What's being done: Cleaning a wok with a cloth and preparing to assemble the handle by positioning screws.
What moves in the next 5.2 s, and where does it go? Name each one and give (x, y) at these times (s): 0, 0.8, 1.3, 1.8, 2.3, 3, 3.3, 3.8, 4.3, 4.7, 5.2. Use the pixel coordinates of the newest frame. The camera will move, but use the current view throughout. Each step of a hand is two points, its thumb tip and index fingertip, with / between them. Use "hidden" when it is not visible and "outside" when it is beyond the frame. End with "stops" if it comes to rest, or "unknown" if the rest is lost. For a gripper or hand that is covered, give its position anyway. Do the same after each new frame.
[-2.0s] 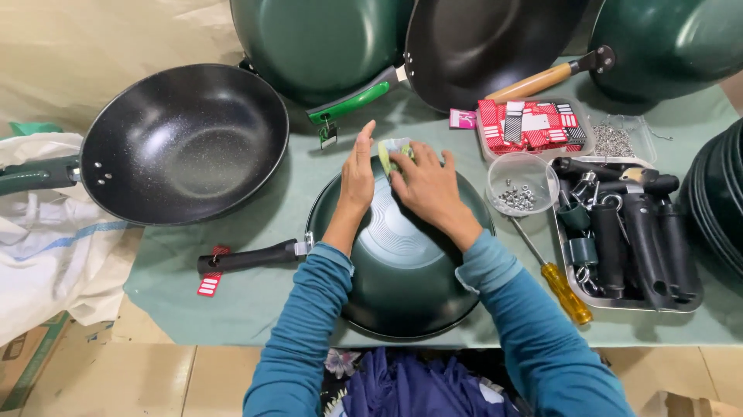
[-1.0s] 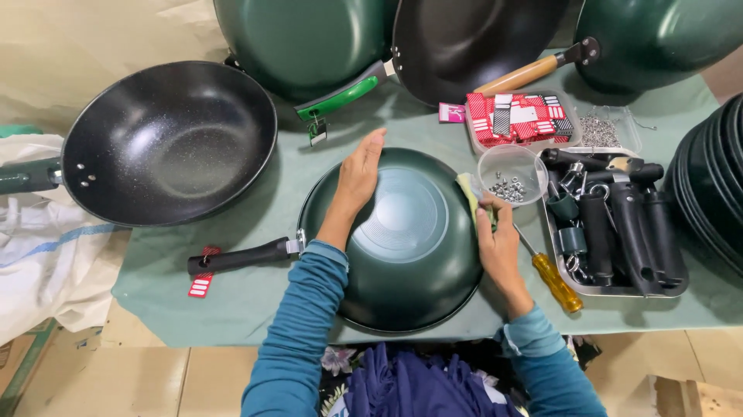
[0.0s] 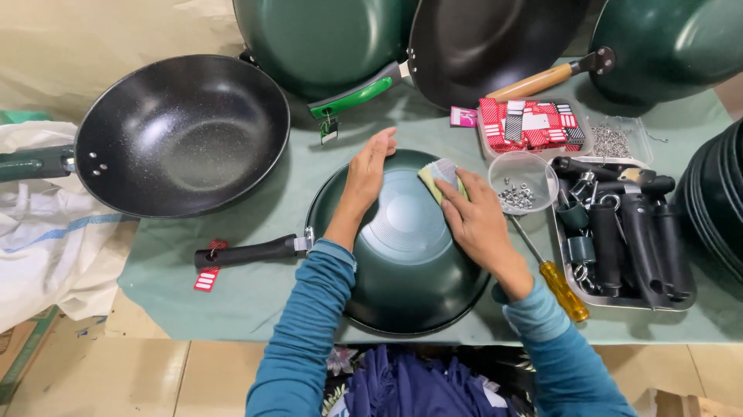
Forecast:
folded yellow-green and grey cloth: (440, 178) (408, 158) (400, 189) (359, 236) (377, 176) (335, 213) (340, 296) (398, 234) (461, 237) (431, 229) (395, 146)
left hand: (381, 136)/(394, 130) (356, 132)/(374, 123) (347, 135)/(366, 126) (329, 146)/(348, 133) (345, 129)/(374, 137) (359, 125)/(378, 142) (360, 131)/(375, 142) (369, 141)/(373, 141) (396, 182)/(390, 156) (403, 206)/(400, 185) (386, 274)/(391, 254)
right hand: (445, 201)/(437, 181) (406, 179)/(406, 158) (403, 217)/(396, 192) (364, 272)/(353, 243) (373, 207)/(372, 181) (326, 246)/(322, 222) (346, 327)/(335, 313) (401, 260)/(393, 248) (466, 263)/(458, 246) (433, 258)/(424, 239) (401, 153)/(393, 145)

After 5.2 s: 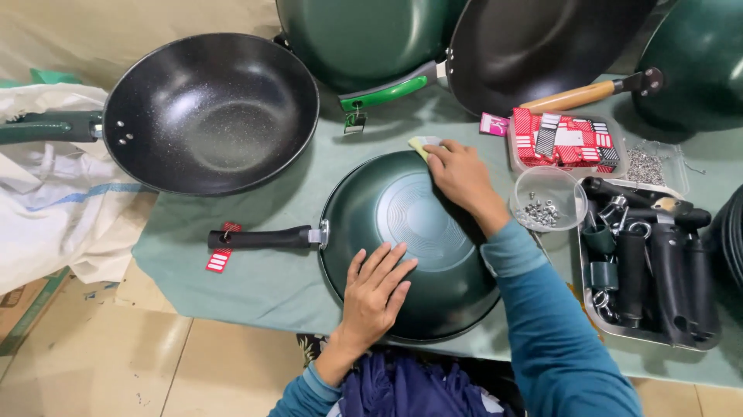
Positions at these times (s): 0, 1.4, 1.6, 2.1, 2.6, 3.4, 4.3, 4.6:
folded yellow-green and grey cloth: (426, 148) (267, 236) (249, 241) (352, 177) (330, 269) (338, 265) (375, 291) (454, 229)
left hand: (407, 279)/(414, 260) (277, 259)/(283, 246) (272, 263)/(283, 251) (290, 257)/(302, 243) (310, 252)/(317, 242) (306, 254)/(315, 243) stops
right hand: (432, 157)/(423, 147) (283, 249)/(274, 237) (263, 248)/(255, 242) (363, 185)/(362, 183) (335, 293)/(330, 281) (342, 293)/(338, 280) (388, 318)/(367, 309) (457, 252)/(450, 241)

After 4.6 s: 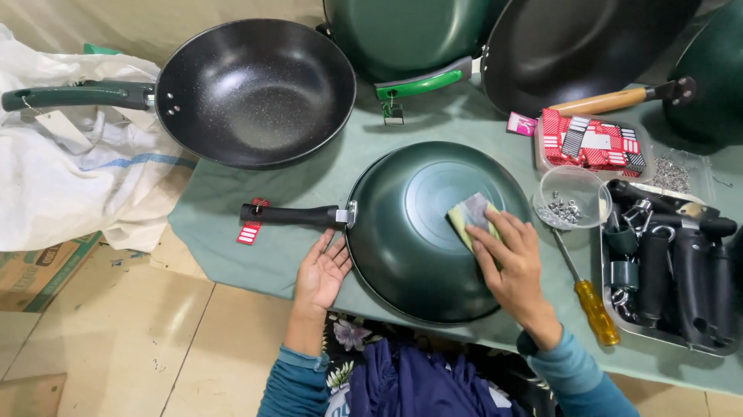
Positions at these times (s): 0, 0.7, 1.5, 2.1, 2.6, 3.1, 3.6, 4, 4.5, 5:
folded yellow-green and grey cloth: (474, 218) (511, 201) (353, 187) (455, 143) (480, 259) (544, 230) (560, 275) (544, 299) stops
left hand: (322, 240)/(331, 231) (323, 241)/(332, 230) (330, 239)/(336, 232) (327, 239)/(309, 229) (459, 254)/(463, 232) (510, 269)/(508, 236) (536, 329)/(539, 294) (505, 287)/(514, 261) (332, 231)/(329, 217) (314, 232)/(320, 227)
right hand: (476, 240)/(469, 229) (509, 225)/(506, 206) (355, 190)/(360, 186) (453, 157)/(453, 146) (459, 291)/(462, 268) (528, 249)/(532, 227) (540, 294)/(539, 281) (536, 255)/(536, 239) (492, 164)/(491, 162) (485, 144)/(486, 155)

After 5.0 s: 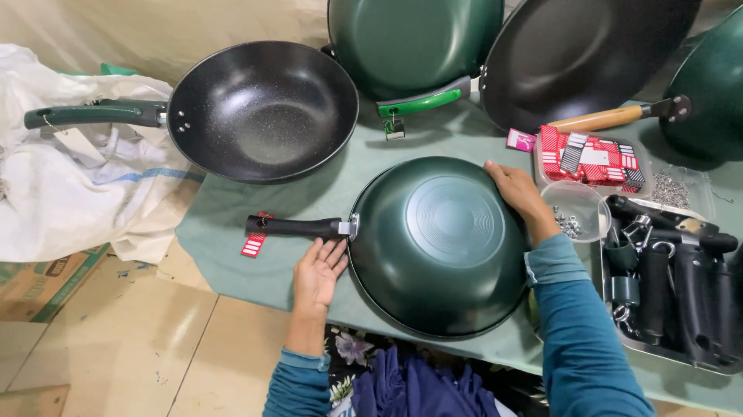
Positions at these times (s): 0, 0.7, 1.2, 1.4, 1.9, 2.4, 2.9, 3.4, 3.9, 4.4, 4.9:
green wok with black interior and red tag: (439, 246) (435, 250) (437, 226) (444, 206) (464, 170) (470, 178) (465, 214) (466, 254) (456, 260) (451, 254) (454, 253)
folded yellow-green and grey cloth: (535, 310) (535, 310) (535, 310) (535, 310) (535, 310) (535, 310) (535, 310) (535, 310) (535, 310) (535, 310) (584, 306)
left hand: (319, 241)/(325, 237) (324, 232)/(347, 232) (316, 215)/(342, 214) (318, 200)/(343, 199) (315, 164)/(346, 170) (314, 155)/(347, 162) (313, 170)/(348, 167) (315, 196)/(346, 187) (314, 212)/(340, 200) (313, 221)/(333, 213) (314, 220)/(321, 209)
right hand: (486, 157)/(487, 167) (481, 158)/(484, 168) (501, 137)/(500, 144) (526, 118)/(521, 122) (606, 110)/(604, 86) (631, 164)/(637, 128) (615, 235)/(632, 189) (592, 308)/(597, 268) (558, 342)/(545, 306) (539, 332)/(553, 305) (558, 327)/(558, 293)

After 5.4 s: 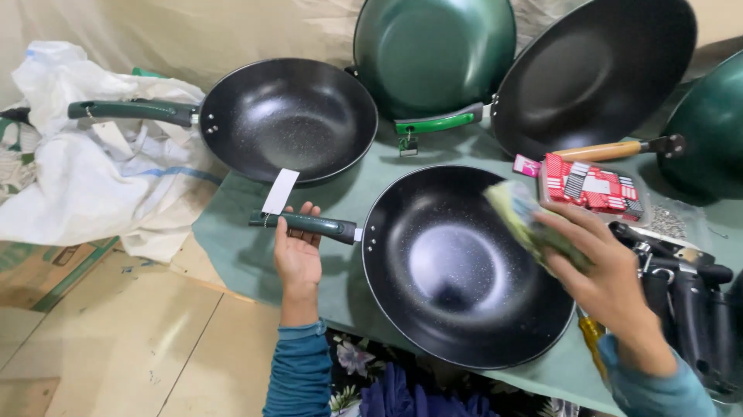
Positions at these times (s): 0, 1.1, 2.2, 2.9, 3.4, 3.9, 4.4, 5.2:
folded yellow-green and grey cloth: (531, 220) (369, 241) (477, 199) (396, 260) (446, 215) (479, 256) (420, 289) (509, 194)
left hand: (280, 219)/(290, 209) (304, 225)/(299, 210) (323, 225)/(320, 215) (358, 243)/(354, 230) (372, 243)/(366, 231) stops
right hand: (549, 251)/(540, 216) (395, 281)/(370, 264) (466, 231)/(461, 213) (418, 312)/(384, 280) (462, 269)/(437, 233) (487, 306)/(469, 273) (442, 338)/(405, 314) (520, 229)/(498, 215)

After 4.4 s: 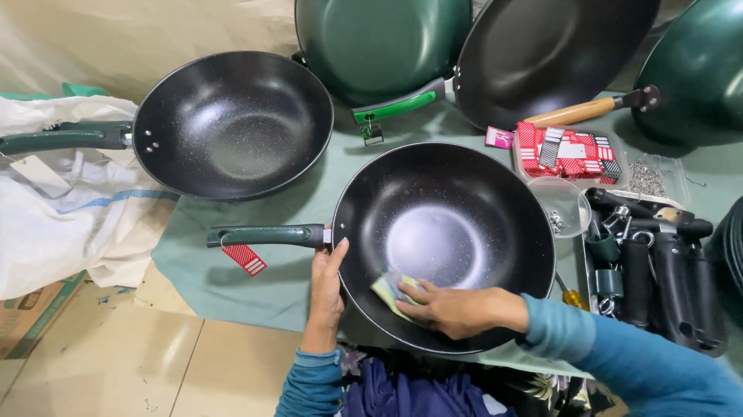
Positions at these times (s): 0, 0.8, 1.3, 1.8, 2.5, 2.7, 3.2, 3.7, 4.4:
green wok with black interior and red tag: (443, 248) (444, 248) (439, 246) (442, 245) (415, 246) (379, 206) (264, 132) (249, 118) (245, 132)
folded yellow-green and grey cloth: (398, 292) (484, 173) (586, 274) (536, 293) stops
left hand: (342, 237)/(338, 227) (347, 240)/(342, 229) (340, 246)/(341, 231) (336, 248)/(335, 236) (294, 271)/(294, 254) (245, 246)/(258, 246) (133, 161)/(131, 157) (143, 146)/(148, 155) (142, 154)/(140, 159)
right hand: (433, 327)/(393, 307) (503, 201)/(479, 189) (585, 297)/(571, 270) (573, 293)/(578, 269) (513, 294)/(540, 249) (485, 251)/(504, 200) (365, 154)/(375, 111) (326, 138)/(346, 104) (317, 153)/(342, 128)

